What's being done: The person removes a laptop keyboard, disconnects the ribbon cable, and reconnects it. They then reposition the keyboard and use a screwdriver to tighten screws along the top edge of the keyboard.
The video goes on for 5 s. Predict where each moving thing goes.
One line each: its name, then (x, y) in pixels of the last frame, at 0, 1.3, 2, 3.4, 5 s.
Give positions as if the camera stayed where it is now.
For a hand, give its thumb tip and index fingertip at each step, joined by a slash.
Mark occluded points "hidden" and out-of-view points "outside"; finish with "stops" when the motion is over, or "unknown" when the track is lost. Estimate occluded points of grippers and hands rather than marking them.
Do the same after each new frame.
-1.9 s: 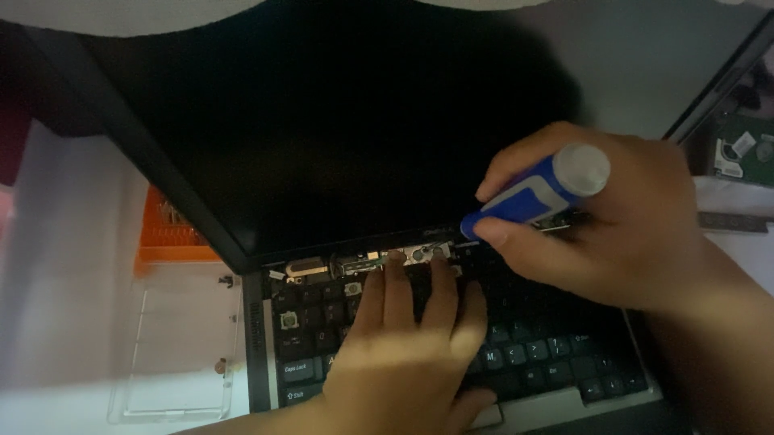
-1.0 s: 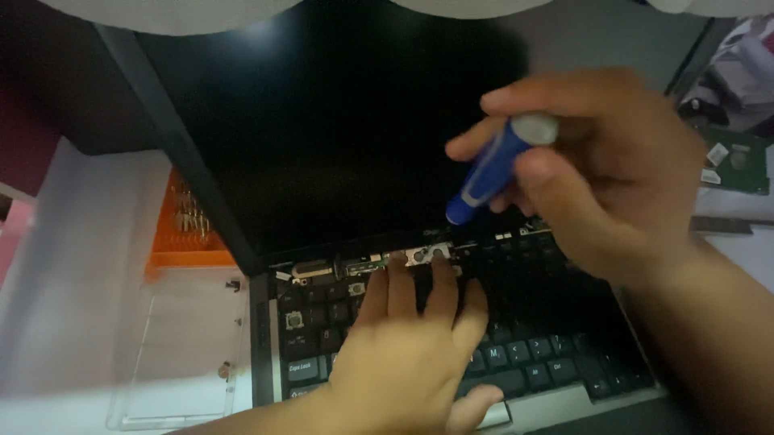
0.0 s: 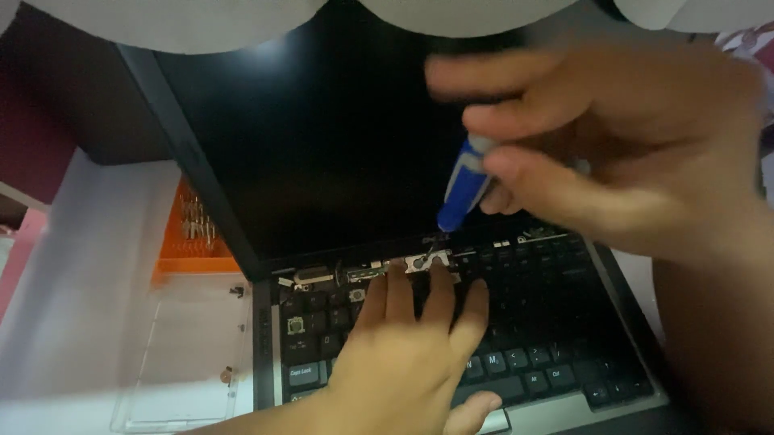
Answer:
right hand: (498, 167)/(472, 118) (488, 169)/(477, 118) (490, 175)/(475, 121) (507, 187)/(509, 137) (496, 168)/(505, 134)

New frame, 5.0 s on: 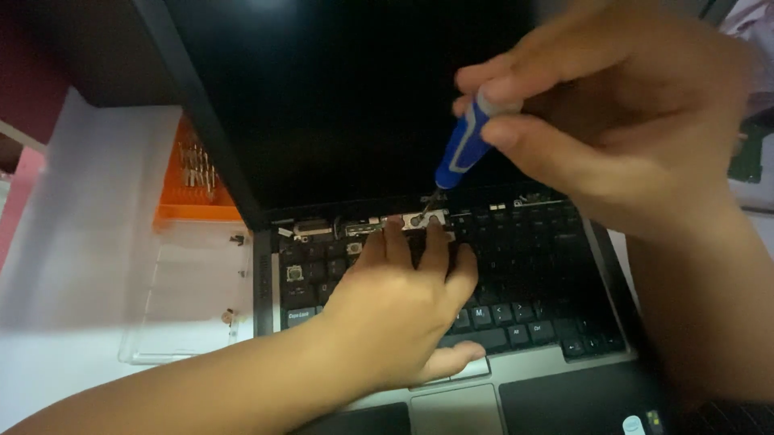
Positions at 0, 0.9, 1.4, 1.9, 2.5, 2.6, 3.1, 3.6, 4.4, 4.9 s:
blue and grey screwdriver: (462, 150) (464, 143) (470, 156) (475, 168) (469, 156) (473, 154) (469, 165) (473, 160) (476, 155) (468, 164)
right hand: (488, 125)/(499, 89) (510, 130)/(516, 78) unknown

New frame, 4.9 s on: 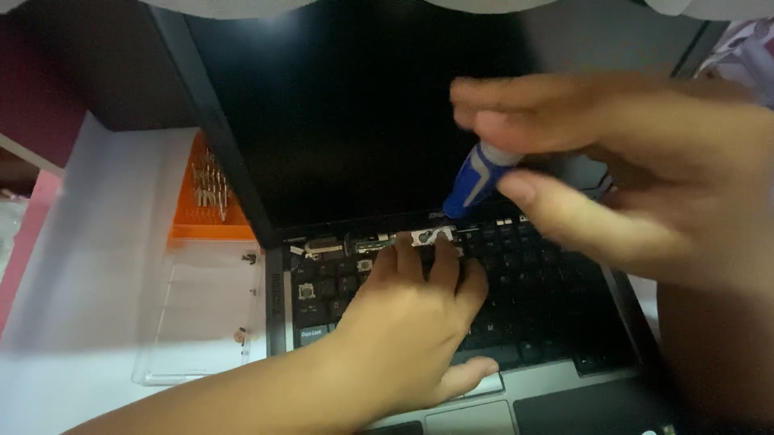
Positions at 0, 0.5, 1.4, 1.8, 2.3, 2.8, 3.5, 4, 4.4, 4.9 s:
blue and grey screwdriver: (472, 185) (471, 183) (473, 169) (479, 180) (493, 165) (522, 172) (500, 164) (487, 168) (480, 182) (486, 182)
right hand: (480, 203)/(495, 130) (486, 182)/(488, 127) (508, 161)/(487, 96) (496, 177)/(520, 116) (562, 159)/(530, 102) (562, 151)/(536, 105) (563, 156)/(528, 91) (530, 161)/(528, 89) (482, 160)/(516, 99) (510, 174)/(474, 152)

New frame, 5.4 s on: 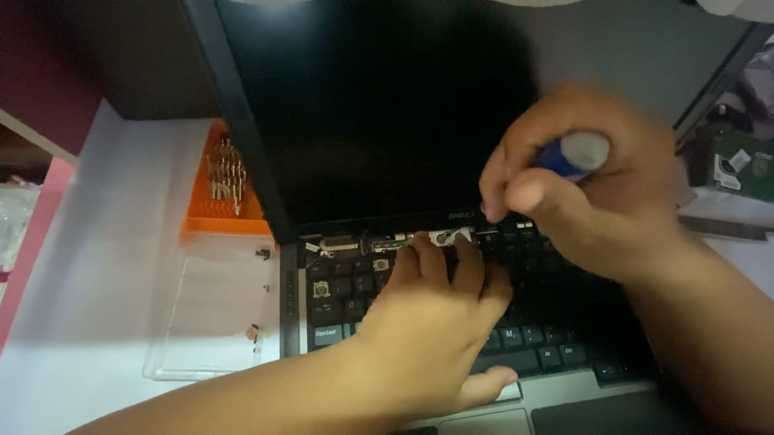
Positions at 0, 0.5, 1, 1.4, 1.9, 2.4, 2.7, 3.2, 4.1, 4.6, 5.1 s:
blue and grey screwdriver: (550, 163) (556, 134) (644, 114) (669, 122) (535, 194) (358, 260) (293, 266) (248, 271) (182, 300) (188, 293) (199, 288)
left hand: (510, 381)/(491, 265) (511, 384)/(490, 268) (525, 312)/(454, 287) (461, 276)/(426, 283) (226, 305)/(228, 303) (162, 364)/(125, 374) (110, 383)/(101, 379) (97, 312)/(130, 322) (156, 321)/(159, 321) (149, 352)/(195, 301) (167, 350)/(198, 306)
right hand: (514, 188)/(506, 168) (606, 69)/(563, 78) (773, 32)/(659, 52) outside/(704, 50) (570, 192)/(563, 232) (381, 216)/(349, 225) (308, 250)/(304, 212) (226, 267)/(272, 217) (189, 291)/(203, 258) (192, 287)/(211, 252) (192, 279)/(224, 238)

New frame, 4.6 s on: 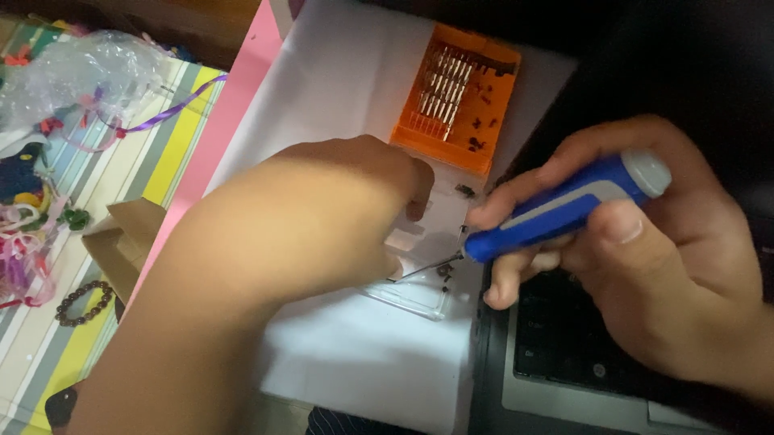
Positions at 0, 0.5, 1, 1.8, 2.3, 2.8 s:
blue and grey screwdriver: (535, 220) (549, 217) (601, 198) (573, 158) (635, 134) (771, 139)
small black screw: (391, 280) (402, 286) (445, 270) (445, 285) (453, 272) (523, 294)
left hand: (375, 260)/(407, 221) (388, 264)/(408, 228) (386, 257)/(404, 222) (393, 260)/(415, 235) (423, 270)/(452, 277) (502, 229)/(568, 258)
right hand: (605, 217)/(557, 178) (624, 209)/(571, 167) (700, 164)/(604, 172) (637, 79)/(580, 94) outside/(657, 58) outside

